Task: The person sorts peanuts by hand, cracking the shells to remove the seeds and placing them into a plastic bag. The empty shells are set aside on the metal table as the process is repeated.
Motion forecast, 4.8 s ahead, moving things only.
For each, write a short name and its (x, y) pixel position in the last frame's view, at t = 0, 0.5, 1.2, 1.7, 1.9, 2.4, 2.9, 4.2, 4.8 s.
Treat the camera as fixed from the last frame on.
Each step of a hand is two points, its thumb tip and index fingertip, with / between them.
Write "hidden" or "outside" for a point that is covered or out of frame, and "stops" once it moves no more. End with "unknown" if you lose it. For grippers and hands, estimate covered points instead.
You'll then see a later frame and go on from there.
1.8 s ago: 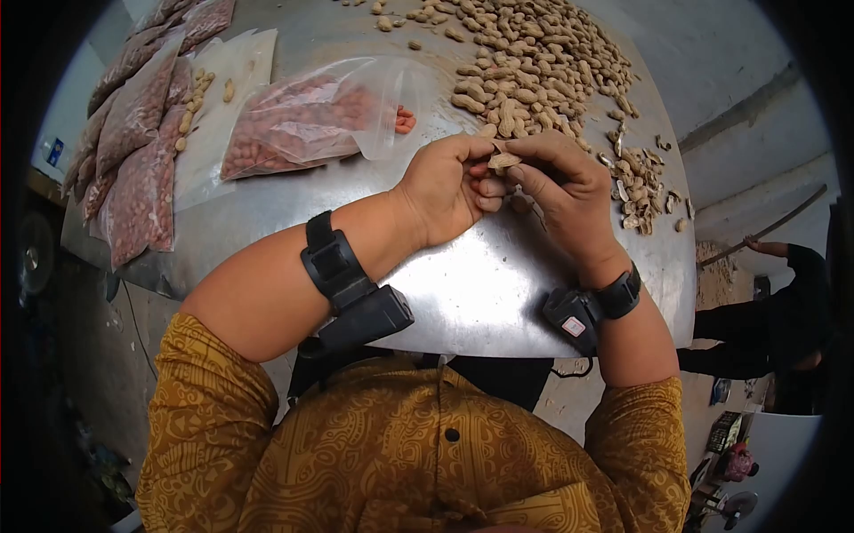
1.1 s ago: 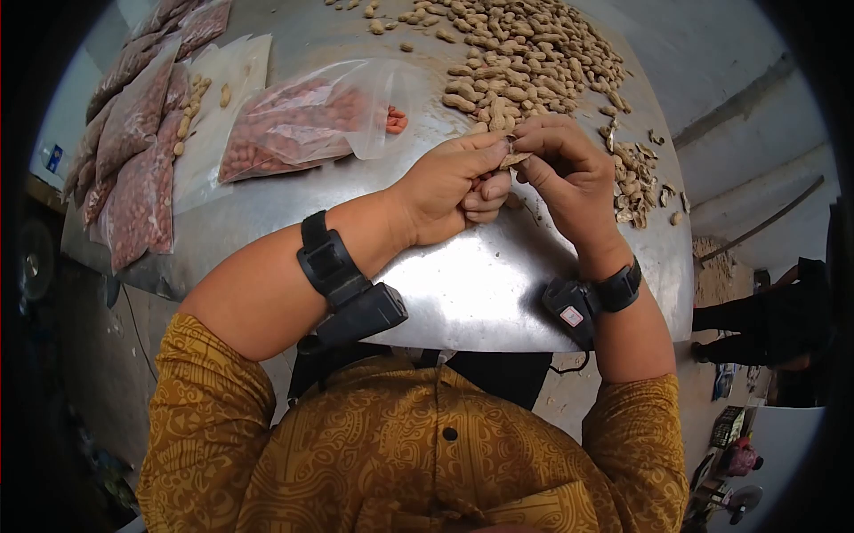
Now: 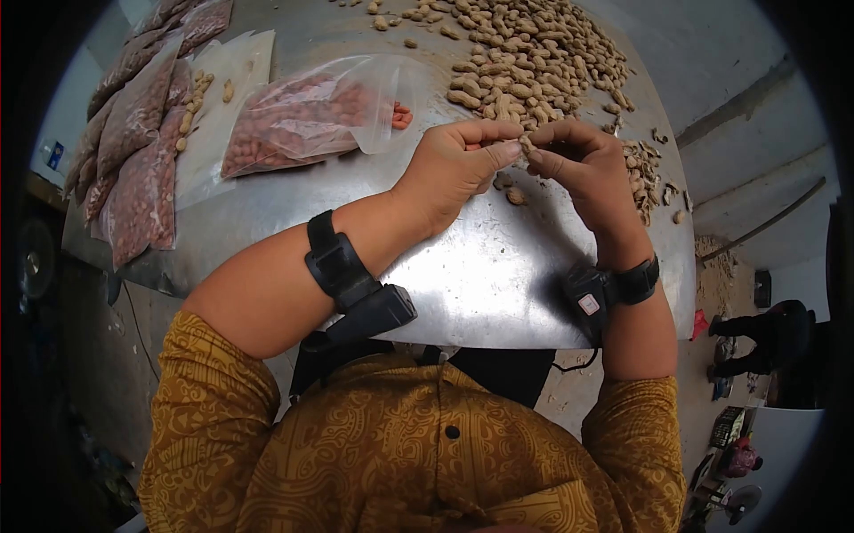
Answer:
peanut pod: (526, 147) (517, 145) (515, 149) (517, 141) (518, 137) (516, 132) (514, 134) hidden hidden
left hand: (516, 147)/(521, 134) (516, 152)/(517, 142) (511, 148)/(514, 141) (508, 139)/(515, 142) (502, 130)/(513, 133) (501, 131)/(516, 129) (504, 134)/(508, 143) (496, 131)/(507, 146) (486, 117)/(501, 132)
right hand: (534, 153)/(533, 143) (524, 153)/(524, 130) (519, 161)/(511, 135) (536, 150)/(529, 132) (546, 142)/(542, 125) (525, 146)/(523, 127) (518, 149)/(524, 132) (659, 151)/(657, 138) (513, 194)/(513, 180)

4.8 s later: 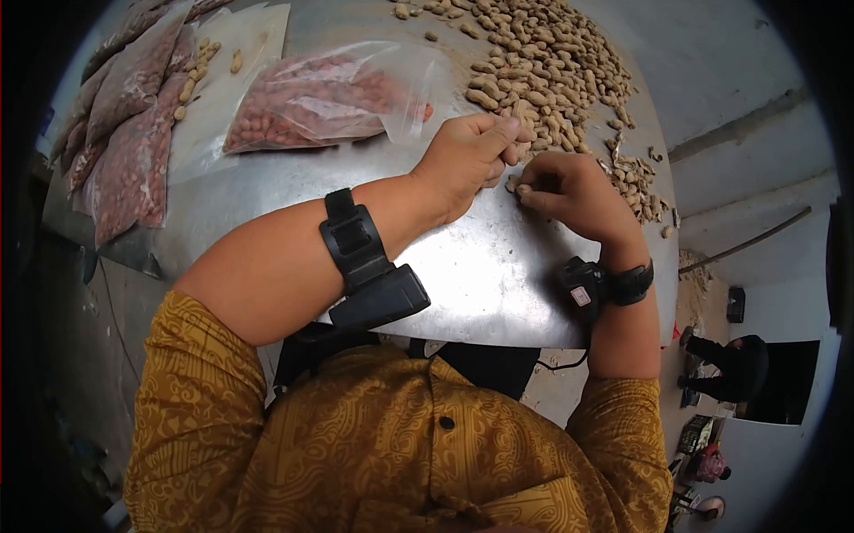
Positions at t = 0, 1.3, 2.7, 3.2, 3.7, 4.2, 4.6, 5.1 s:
peanut pod: (523, 191) (540, 158) (558, 134) hidden hidden hidden hidden hidden
peanut pod: hidden hidden hidden hidden (572, 146) (552, 152) (549, 166) (551, 161)
left hand: (517, 122)/(526, 138) (535, 164)/(538, 165) (519, 133)/(532, 146) (510, 126)/(523, 134) (534, 139)/(538, 132) (545, 167)/(551, 142) (540, 175)/(544, 162) (544, 167)/(544, 164)
right hand: (529, 198)/(528, 185) (530, 176)/(523, 138) (568, 148)/(564, 124) (621, 147)/(624, 146) (577, 153)/(574, 137) (568, 160)/(567, 151) (544, 184)/(529, 141) (538, 176)/(533, 135)

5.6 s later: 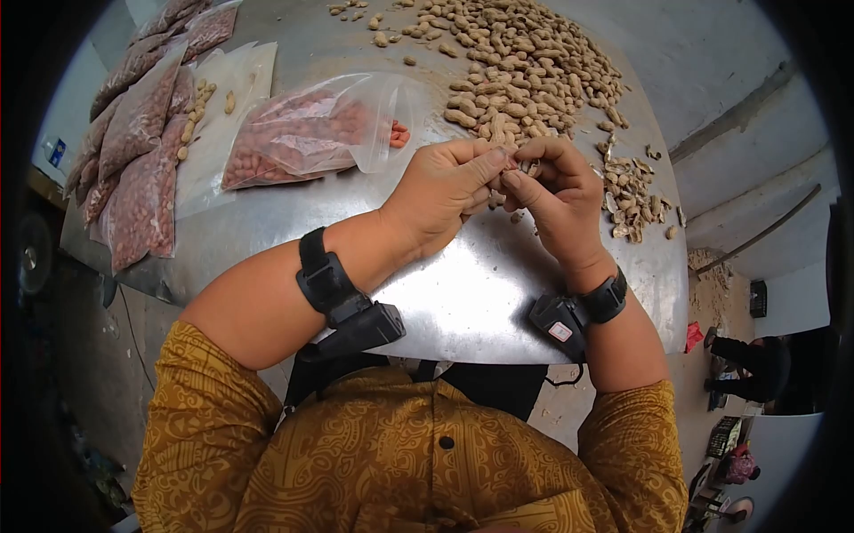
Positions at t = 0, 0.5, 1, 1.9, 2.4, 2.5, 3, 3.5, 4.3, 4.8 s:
peanut pod: (522, 167) (512, 161) (497, 177) hidden hidden hidden hidden hidden hidden hidden
peanut pod: hidden hidden hidden hidden (554, 157) (538, 161) (516, 165) (509, 174) (514, 177) (527, 174)
left hand: (501, 150)/(515, 164) (497, 157)/(514, 163) (482, 161)/(485, 169) (493, 167)/(511, 167) (502, 163)/(510, 159) (503, 162)/(511, 155) (510, 169)/(516, 165) (513, 168)/(516, 172) (519, 186)/(518, 192) (520, 162)/(528, 181)
right hand: (510, 176)/(515, 151) (505, 175)/(507, 147) (500, 191)/(498, 162) (589, 154)/(593, 144) (558, 164)/(553, 147) (543, 176)/(538, 149) (516, 182)/(517, 155) (506, 190)/(503, 155) (501, 207)/(506, 157) (505, 190)/(516, 146)

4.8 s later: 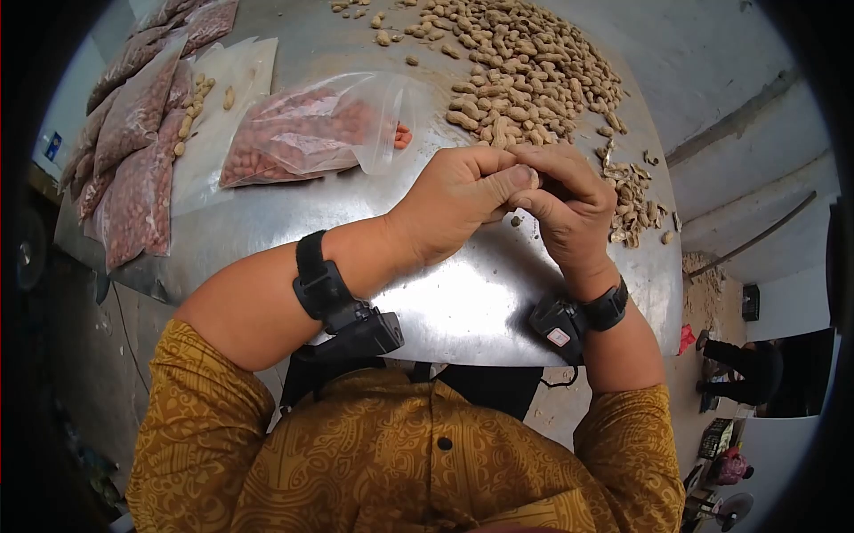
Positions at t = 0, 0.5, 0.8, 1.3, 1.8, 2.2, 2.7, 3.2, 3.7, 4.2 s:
peanut pod: (532, 180) (528, 172) (526, 165) (493, 184) (516, 175) hidden hidden hidden hidden hidden
peanut pod: hidden hidden hidden hidden hidden hidden (565, 154) (526, 164) (525, 171) (520, 181)
handful of red peanut kernels: hidden hidden hidden (473, 203) (487, 209) (485, 200) (482, 189) (479, 178) (473, 174) (479, 181)
left hand: (527, 168)/(532, 187) (514, 148)/(520, 172) (500, 145)/(518, 161) (486, 155)/(490, 178) (501, 161)/(514, 192) (499, 157)/(518, 173) (504, 162)/(519, 172) (520, 179)/(519, 155) (516, 181)/(522, 165) (518, 198)/(520, 182)
right hand: (509, 195)/(522, 152) (514, 178)/(526, 148) (520, 177)/(529, 148) (505, 198)/(504, 163) (514, 185)/(514, 155) (628, 170)/(631, 156) (572, 157)/(569, 144) (540, 163)/(529, 149) (533, 178)/(529, 148) (526, 183)/(517, 164)

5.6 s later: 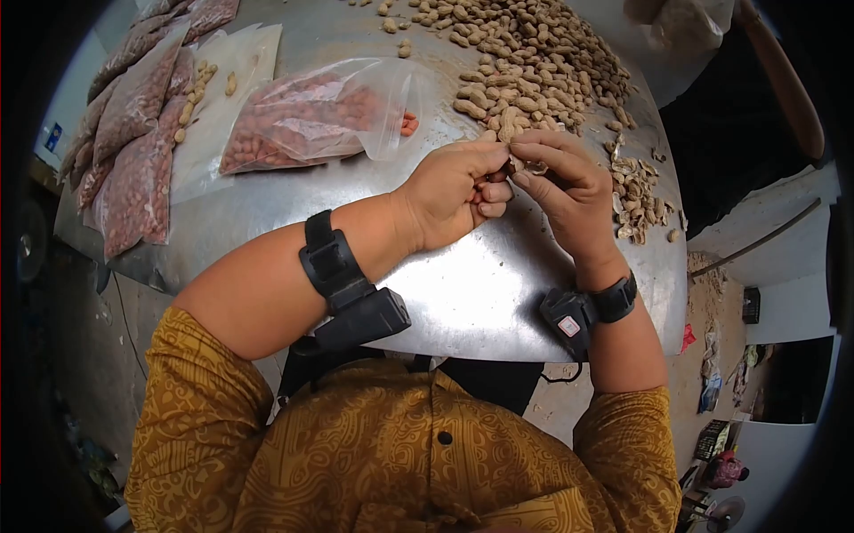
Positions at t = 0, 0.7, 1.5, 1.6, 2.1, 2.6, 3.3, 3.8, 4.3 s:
peanut pod: hidden hidden hidden hidden (548, 143) (521, 153) (524, 160) (530, 144) (508, 161)
handful of red peanut kernels: (476, 195) (475, 185) (473, 175) (474, 175) hidden hidden (484, 161) (480, 172) (476, 183)
left hand: (503, 143)/(506, 162) (484, 133)/(506, 140) (473, 114)/(515, 129) (475, 115)/(516, 128) (504, 144)/(516, 135) (526, 156)/(528, 154) (526, 164)/(522, 168) (502, 135)/(510, 147) (498, 144)/(495, 162)
right hand: (522, 175)/(520, 150) (626, 144)/(631, 126) (553, 149)/(547, 136) (553, 151)/(547, 136) (558, 148)/(553, 125) (525, 173)/(518, 145) (520, 180)/(511, 146) (537, 158)/(537, 121) (513, 182)/(513, 138)

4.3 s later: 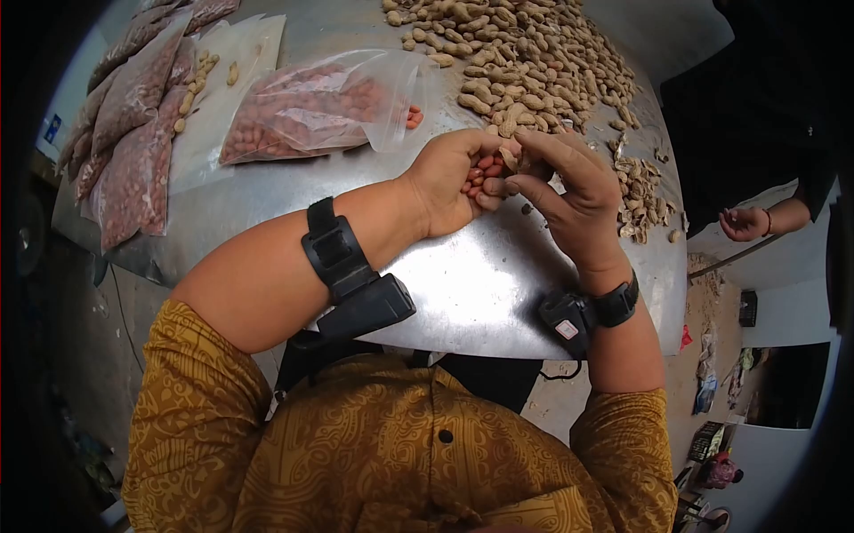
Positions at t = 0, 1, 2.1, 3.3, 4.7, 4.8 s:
peanut pod: hidden hidden (533, 146) (516, 159) (532, 142) (532, 143)
handful of red peanut kernels: (482, 177) hidden (482, 151) hidden hidden hidden
left hand: (504, 139)/(502, 157) (494, 117)/(507, 141) (530, 151)/(535, 144) (515, 159)/(521, 158) (529, 137)/(525, 152) (530, 136)/(526, 152)
right hand: (519, 177)/(521, 132) (583, 152)/(576, 140) (544, 156)/(539, 142) (527, 166)/(517, 141) (538, 151)/(530, 149) (543, 147)/(535, 148)

